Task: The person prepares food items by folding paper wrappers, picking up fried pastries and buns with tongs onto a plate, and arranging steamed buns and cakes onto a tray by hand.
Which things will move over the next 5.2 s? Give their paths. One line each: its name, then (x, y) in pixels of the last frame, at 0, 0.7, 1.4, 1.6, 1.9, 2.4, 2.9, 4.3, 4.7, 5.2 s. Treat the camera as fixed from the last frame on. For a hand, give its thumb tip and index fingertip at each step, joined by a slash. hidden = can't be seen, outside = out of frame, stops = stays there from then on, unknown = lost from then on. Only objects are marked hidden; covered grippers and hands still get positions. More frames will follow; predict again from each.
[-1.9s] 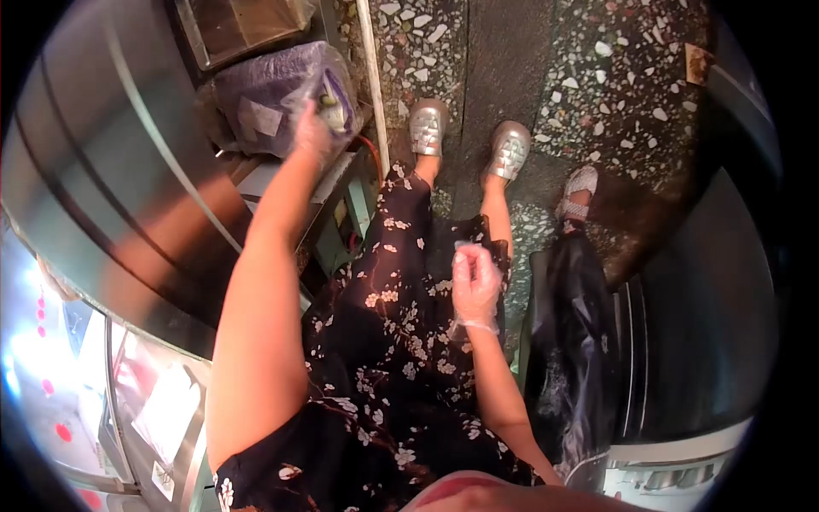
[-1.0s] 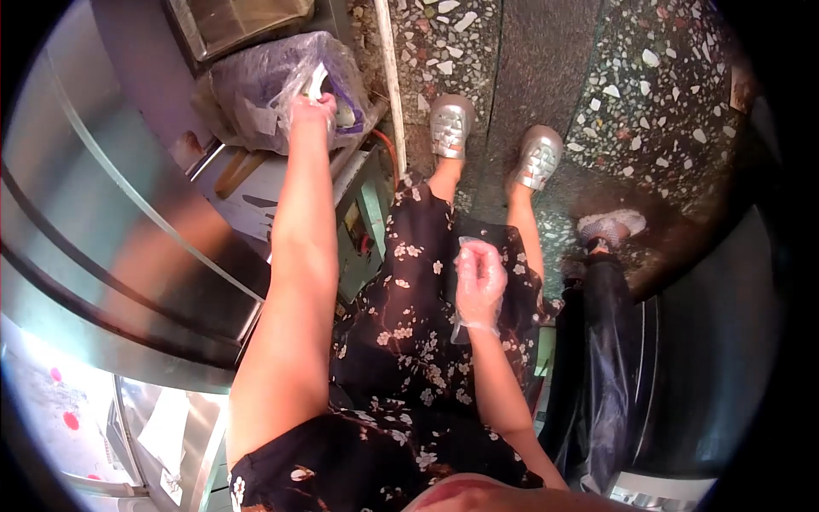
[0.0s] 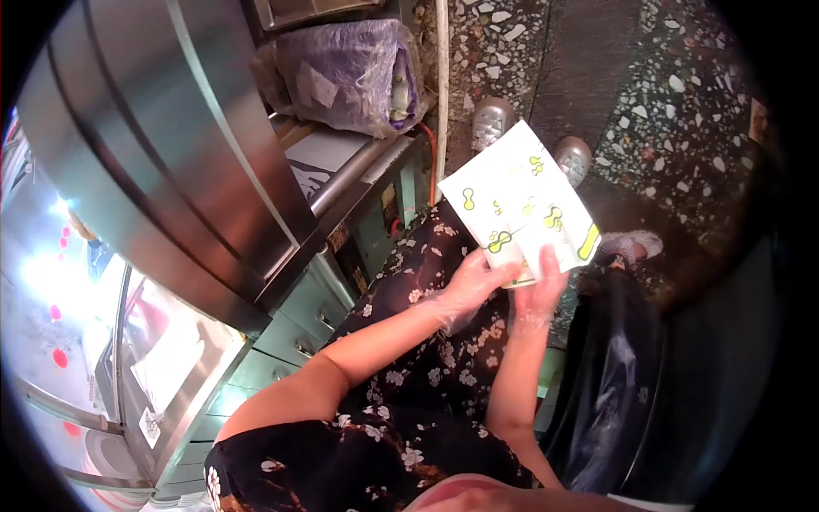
stack of printed paper bags: (518, 205) outside (48, 323) (63, 334) (74, 347) (159, 247) (147, 256) (125, 293) (78, 329) hidden
thin pile of printed paper bags: hidden (67, 141) (67, 141) (67, 141) (67, 141) (67, 141) (67, 141) (67, 141) (67, 141) (76, 108)
left hand: (518, 265)/(513, 241) (141, 480)/(117, 463) (128, 380)/(123, 370) (99, 366)/(86, 333) (95, 372)/(92, 333) (153, 359)/(149, 346) (163, 285)/(149, 272) (136, 313)/(134, 304) (113, 393)/(105, 384) (102, 143)/(108, 137)
right hand: (547, 246)/(556, 225) outside (36, 385)/(32, 338) (52, 380)/(54, 346) (44, 374)/(42, 330) (153, 264)/(164, 248) (154, 269)/(169, 273) (61, 298)/(92, 304) (56, 317)/(69, 284) unknown

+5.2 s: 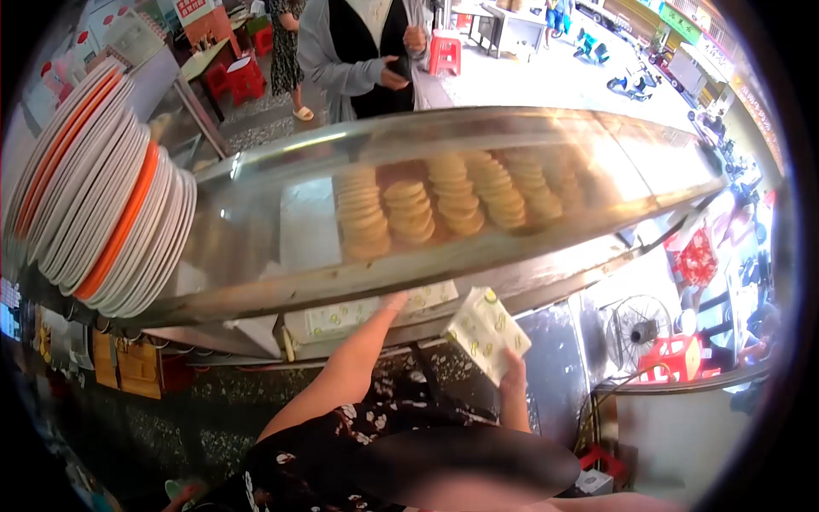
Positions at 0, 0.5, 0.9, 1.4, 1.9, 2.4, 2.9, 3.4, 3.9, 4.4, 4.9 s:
stack of printed paper bags: (488, 334) (501, 336) (482, 313) (470, 308) (425, 320) (347, 370) (289, 384) (253, 395) (275, 383) (257, 371) (308, 346)
thin pile of printed paper bags: (433, 294) (384, 299) (346, 301) (342, 307) (190, 371) stops
left hand: (403, 282)/(400, 274) (385, 285)/(379, 279) (327, 284)/(320, 280) (326, 283)/(319, 268) (401, 328)/(391, 312) (318, 394)/(317, 383) (275, 411)/(277, 408) (236, 415)/(239, 411) (249, 402)/(253, 394) (213, 372)/(215, 365) (314, 376)/(324, 365)
right hand: (507, 350)/(500, 335) (519, 349)/(518, 333) (497, 328)/(493, 317) (488, 321)/(484, 310) (444, 310)/(444, 306) (351, 373)/(350, 358) (292, 387)/(290, 376) (255, 397)/(257, 392) (278, 392)/(286, 382) (269, 363)/(275, 349) (300, 388)/(301, 384)

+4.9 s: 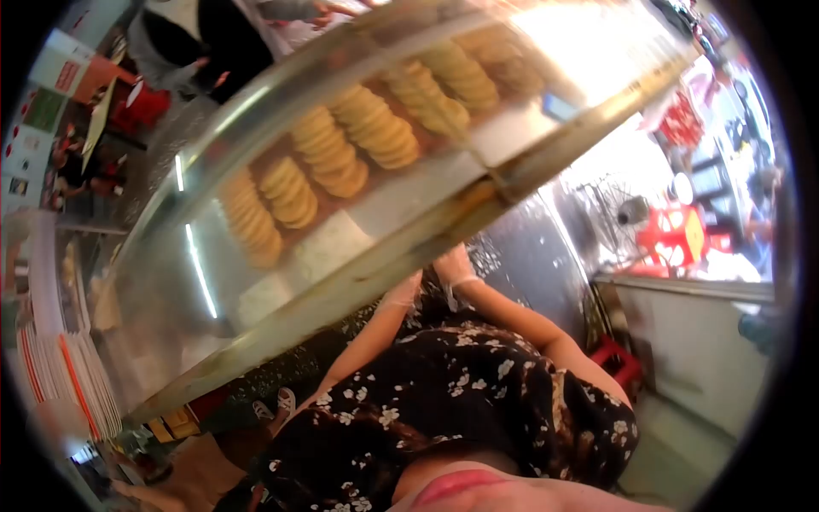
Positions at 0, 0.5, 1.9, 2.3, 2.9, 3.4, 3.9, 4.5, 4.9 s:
white plate: hidden hidden hidden hidden hidden hidden (372, 281) (413, 136) (397, 185)
metal tongs: hidden hidden hidden (472, 176) (488, 161) (528, 75) (510, 42) (470, 90) (470, 162)
round scallion pancake: hidden hidden hidden hidden hidden hidden hidden (417, 81) (409, 177)
left hand: (420, 246)/(420, 237) (462, 235)/(454, 223) (260, 417)/(241, 427) unknown
right hand: (426, 243)/(423, 243) (544, 229)/(539, 225) (481, 159)/(479, 148) (487, 154)/(480, 139) (524, 165)/(525, 161) (525, 73)/(521, 85) (497, 15)/(494, 30) (492, 98)/(494, 111) (505, 154)/(529, 155)

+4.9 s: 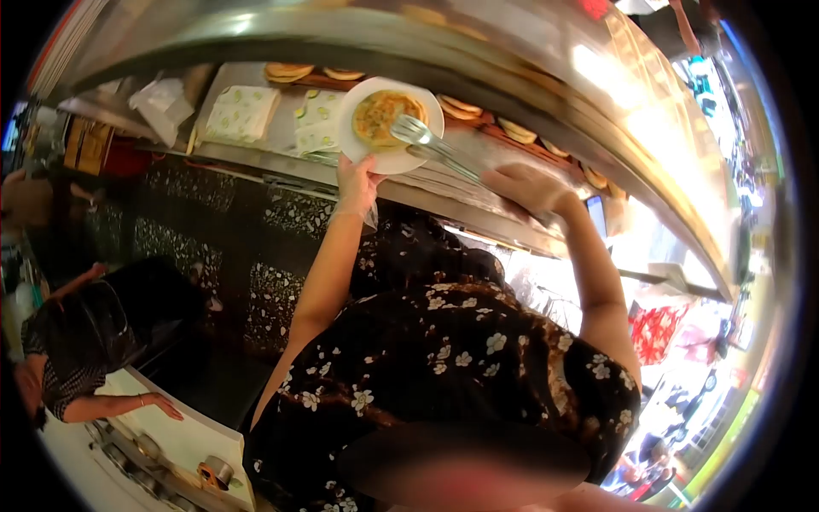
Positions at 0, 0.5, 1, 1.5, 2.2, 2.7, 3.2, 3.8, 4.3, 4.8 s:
white plate: (390, 125) (255, 185) (152, 216) (86, 205) (71, 147) (95, 127) (98, 120) (97, 117) (106, 116) (106, 116)
metal tongs: (450, 156) (463, 141) (428, 151) (109, 170) (73, 132) (112, 77) (140, 34) (156, 23) (116, 77) (109, 105)
round scallion pancake: (388, 119) (251, 181) (143, 217) (82, 205) (69, 148) (93, 127) (96, 118) stops
round golden fried bun: hidden hidden hidden hidden hidden (112, 60) (112, 60) (135, 22) (102, 76) (99, 103)
left hand: (373, 153)/(362, 140) (231, 230)/(223, 209) (157, 257)/(151, 248) (89, 227)/(88, 224) (67, 165)/(69, 160) (90, 141)/(92, 138) (91, 131)/(92, 132) (88, 128)/(90, 130) (98, 125)/(93, 126) (106, 124)/(106, 112)
right hand: (484, 178)/(509, 204) (459, 169)/(472, 172) (426, 170)/(433, 152) (115, 194)/(127, 170) (72, 143)/(83, 128) (108, 91)/(117, 83) (136, 47)/(143, 41) (154, 31)/(159, 26) (111, 91)/(117, 89) (109, 109)/(110, 100)

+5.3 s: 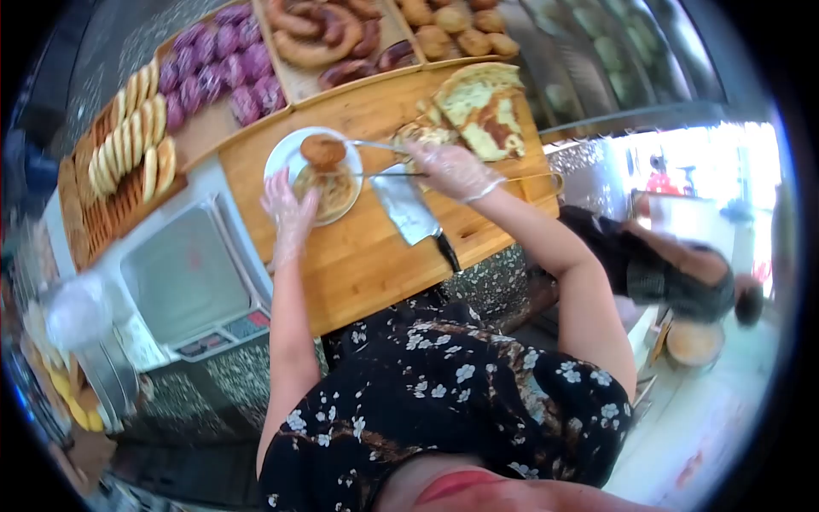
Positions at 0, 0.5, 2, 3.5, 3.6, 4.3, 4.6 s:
white plate: (314, 175) (314, 175) (314, 175) (258, 226) (240, 244) (148, 314) (80, 294)
metal tongs: (381, 159) (484, 98) (329, 192) (369, 170) (356, 177) stops
round scallion pancake: (325, 188) (325, 188) (325, 188) (261, 247) (243, 268) (150, 338) (81, 317)
round golden fried bun: (322, 151) (321, 148) (321, 148) (259, 198) (241, 221) (138, 297) (74, 275)
round golden fried bun: hidden hidden (302, 163) (238, 209) (224, 224) (132, 287) (65, 262)
left hand: (313, 192)/(284, 168) (265, 226)/(273, 234) (265, 196)/(266, 181) (237, 260)/(236, 247) (219, 274)/(218, 261) (128, 340)/(130, 325) (71, 349)/(70, 341)
right hand: (417, 177)/(407, 143) (495, 116)/(491, 134) (334, 220)/(350, 215) (371, 215)/(387, 191) (354, 214)/(370, 189) (181, 316)/(166, 283) (99, 308)/(89, 273)

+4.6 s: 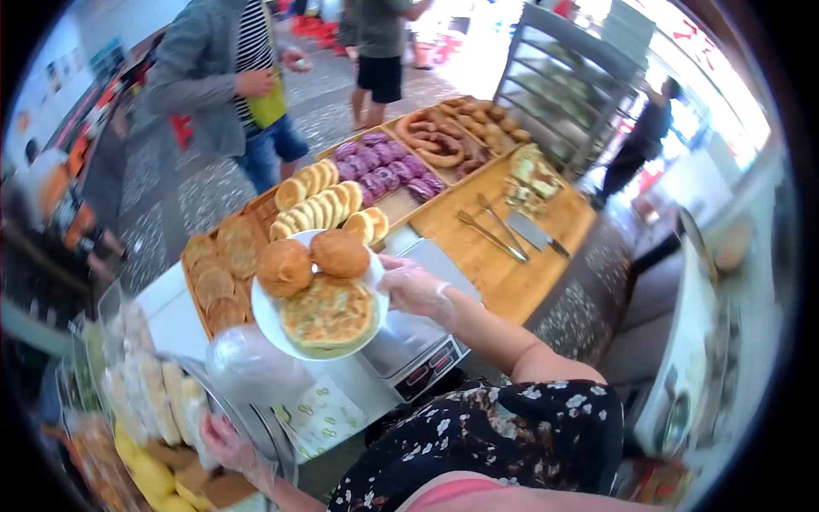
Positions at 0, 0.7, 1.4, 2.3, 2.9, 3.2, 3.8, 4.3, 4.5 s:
white plate: (320, 294) (252, 274) (182, 265) (135, 296) (162, 319) (166, 317) (140, 333) stops
round scallion pancake: (328, 314) (254, 292) (186, 279) (144, 310) (170, 322) (175, 319) (180, 314) stops
round golden fried bun: (339, 253) (266, 239) (188, 233) (137, 276) (154, 296) (159, 296) (152, 305) (152, 305) hidden
round golden fried bun: (284, 268) (232, 245) (166, 250) (122, 297) (148, 319) (155, 316) (134, 323) hidden hidden
left hand: (214, 420)/(209, 412) (222, 405)/(215, 396) (224, 399)/(223, 391) (224, 395)/(225, 390) (217, 405)/(208, 395) (217, 405)/(209, 395) (216, 405)/(208, 396) stops
right hand: (379, 286)/(356, 259) (304, 275)/(290, 249) (219, 259)/(207, 243) (154, 281)/(151, 272) (166, 300)/(165, 293) (170, 300)/(169, 298) (135, 355)/(133, 356) (130, 363)/(128, 361) (120, 362)/(110, 356)

